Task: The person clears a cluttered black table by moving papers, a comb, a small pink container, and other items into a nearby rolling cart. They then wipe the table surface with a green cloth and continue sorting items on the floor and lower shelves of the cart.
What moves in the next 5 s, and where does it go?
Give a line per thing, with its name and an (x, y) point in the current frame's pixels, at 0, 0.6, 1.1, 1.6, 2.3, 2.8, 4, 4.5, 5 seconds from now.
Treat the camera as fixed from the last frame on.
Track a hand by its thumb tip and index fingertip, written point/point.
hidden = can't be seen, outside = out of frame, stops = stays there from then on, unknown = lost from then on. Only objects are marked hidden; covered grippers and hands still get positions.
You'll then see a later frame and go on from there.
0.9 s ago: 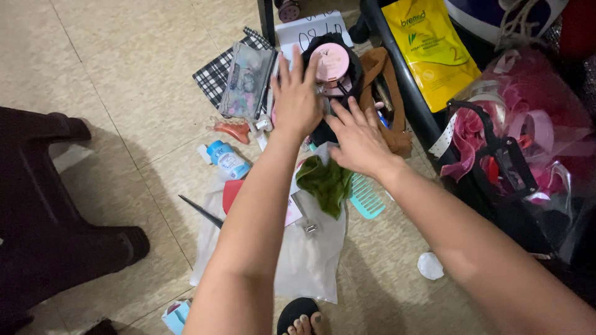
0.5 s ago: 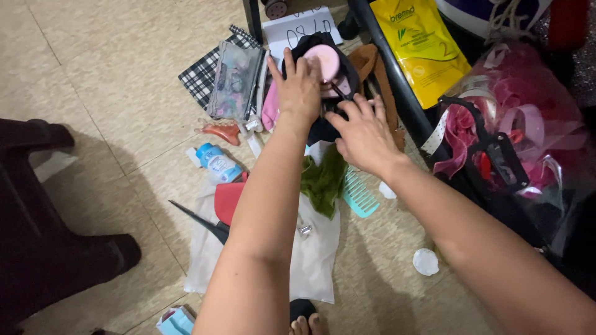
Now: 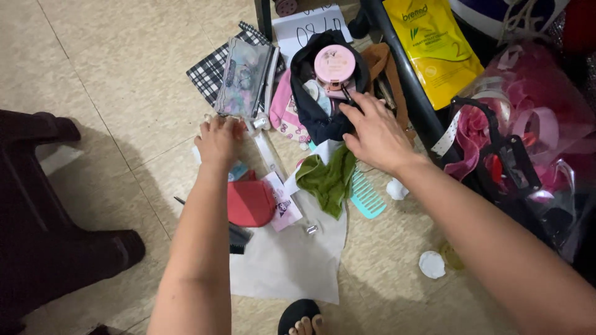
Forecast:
reddish-pink hair claw clip: (227, 128) (218, 108) (330, 85) (340, 87) (350, 96) (356, 102) hidden hidden hidden
left hand: (239, 134)/(233, 124) (228, 123)/(212, 115) (326, 87)/(321, 68) (256, 92)/(253, 83) (221, 126)/(213, 111) (335, 96)/(291, 89) unknown
right hand: (346, 138)/(344, 104) (371, 137)/(374, 109) (364, 131)/(368, 109) (358, 133)/(360, 111) (327, 132)/(332, 91) (346, 141)/(358, 127) unknown

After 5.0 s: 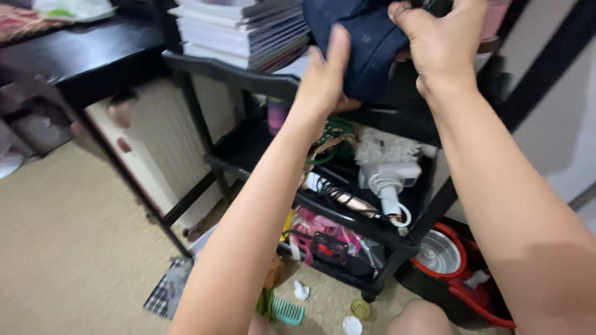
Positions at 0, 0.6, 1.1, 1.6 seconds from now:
dark navy fabric pouch with cosmetics: (363, 39) (426, 73) (443, 67) (457, 76)
left hand: (340, 37)/(330, 58) (398, 76)/(385, 69) (422, 65)/(415, 68) (392, 35)/(384, 52)

